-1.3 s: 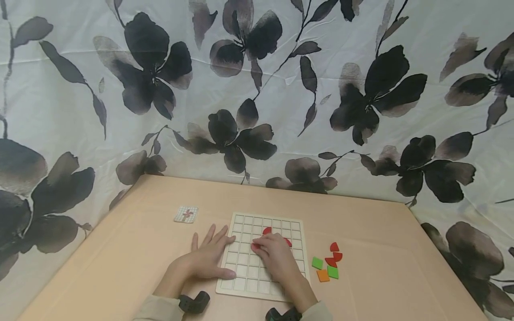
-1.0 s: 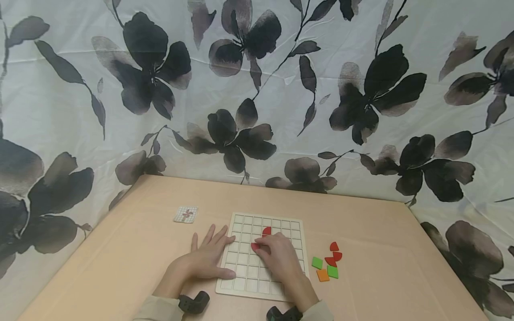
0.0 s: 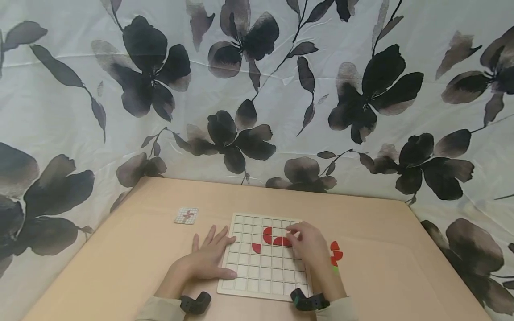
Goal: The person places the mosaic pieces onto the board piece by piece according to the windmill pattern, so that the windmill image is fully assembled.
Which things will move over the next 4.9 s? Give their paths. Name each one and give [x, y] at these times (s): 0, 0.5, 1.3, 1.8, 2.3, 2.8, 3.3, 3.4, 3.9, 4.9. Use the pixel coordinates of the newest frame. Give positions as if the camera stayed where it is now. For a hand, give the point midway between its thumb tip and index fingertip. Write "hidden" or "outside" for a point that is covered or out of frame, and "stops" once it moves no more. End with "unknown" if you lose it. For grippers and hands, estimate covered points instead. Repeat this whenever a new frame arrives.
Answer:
red quarter-circle tile: [334, 246] [333, 246] [315, 239] [313, 239] [315, 237] [314, 238] [272, 243] [268, 246] stops
right hand: [286, 235] [335, 253] [316, 240] [311, 238] [311, 239] [315, 240] [271, 245] [266, 249] [262, 250] [285, 242]

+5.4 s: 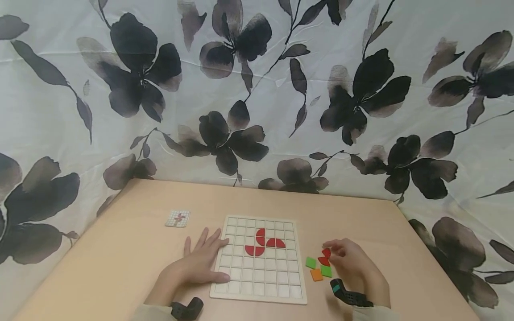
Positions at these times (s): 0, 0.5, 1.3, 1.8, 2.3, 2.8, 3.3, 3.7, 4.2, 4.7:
red quarter-circle tile: [327, 252] [327, 252] [319, 240] [277, 250] [272, 252] stops
red quarter-circle tile: [324, 260] [324, 260] [324, 260] [324, 260] [324, 260] [324, 260] [324, 260] [324, 260] [322, 258] [329, 249]
right hand: [327, 255] [326, 258] [314, 241] [275, 248] [267, 249] [269, 251] [271, 255] [310, 250] [321, 261] [320, 257]

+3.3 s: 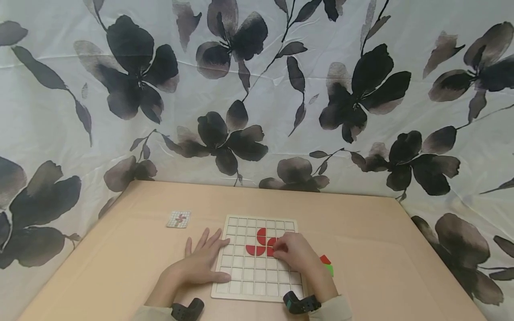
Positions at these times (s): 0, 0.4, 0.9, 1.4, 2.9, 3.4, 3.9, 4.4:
red quarter-circle tile: [325, 259] [325, 259] [323, 257] [330, 248] [319, 246] [308, 243] [281, 251] [272, 257]
right hand: [272, 254] [311, 249] [322, 260] [321, 256] [316, 251] [305, 248] [278, 257] [269, 264]

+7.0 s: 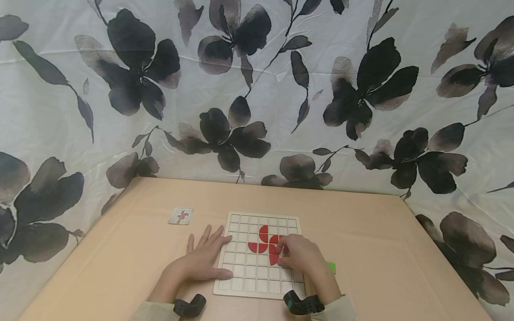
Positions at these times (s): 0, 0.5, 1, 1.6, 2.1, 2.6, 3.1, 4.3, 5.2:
green square tile: [332, 267] [332, 267] [332, 267] [332, 267] [327, 249] [327, 250] [325, 247] [308, 237] [284, 246]
right hand: [277, 261] [277, 261] [297, 252] [330, 268] [329, 254] [332, 254] [329, 250] [311, 241] [286, 249]

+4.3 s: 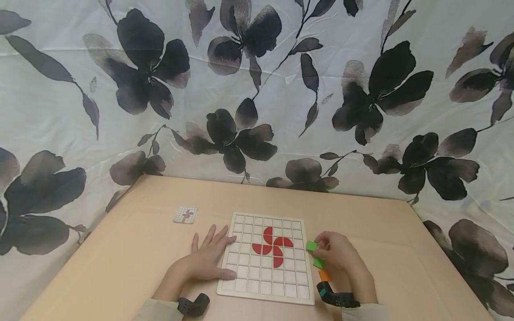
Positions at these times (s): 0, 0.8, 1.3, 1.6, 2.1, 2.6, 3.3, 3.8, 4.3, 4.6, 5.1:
green square tile: [312, 246] [286, 254] [277, 256] [275, 257] [270, 259] stops
right hand: [314, 251] [287, 257] [279, 260] [276, 261] [273, 264] [270, 264] [269, 265] [268, 263] [285, 252] [288, 251] [267, 262]

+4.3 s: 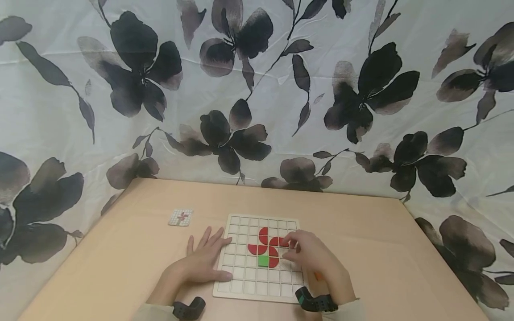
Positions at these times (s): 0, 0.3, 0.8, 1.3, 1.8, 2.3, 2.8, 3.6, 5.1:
orange square tile: [319, 276] [319, 276] [319, 276] [319, 276] [319, 276] [319, 276] [325, 272] [325, 266] [276, 268]
right hand: [281, 253] [284, 252] [263, 264] [269, 262] [311, 255] [319, 270] [325, 277] [327, 269] [275, 272]

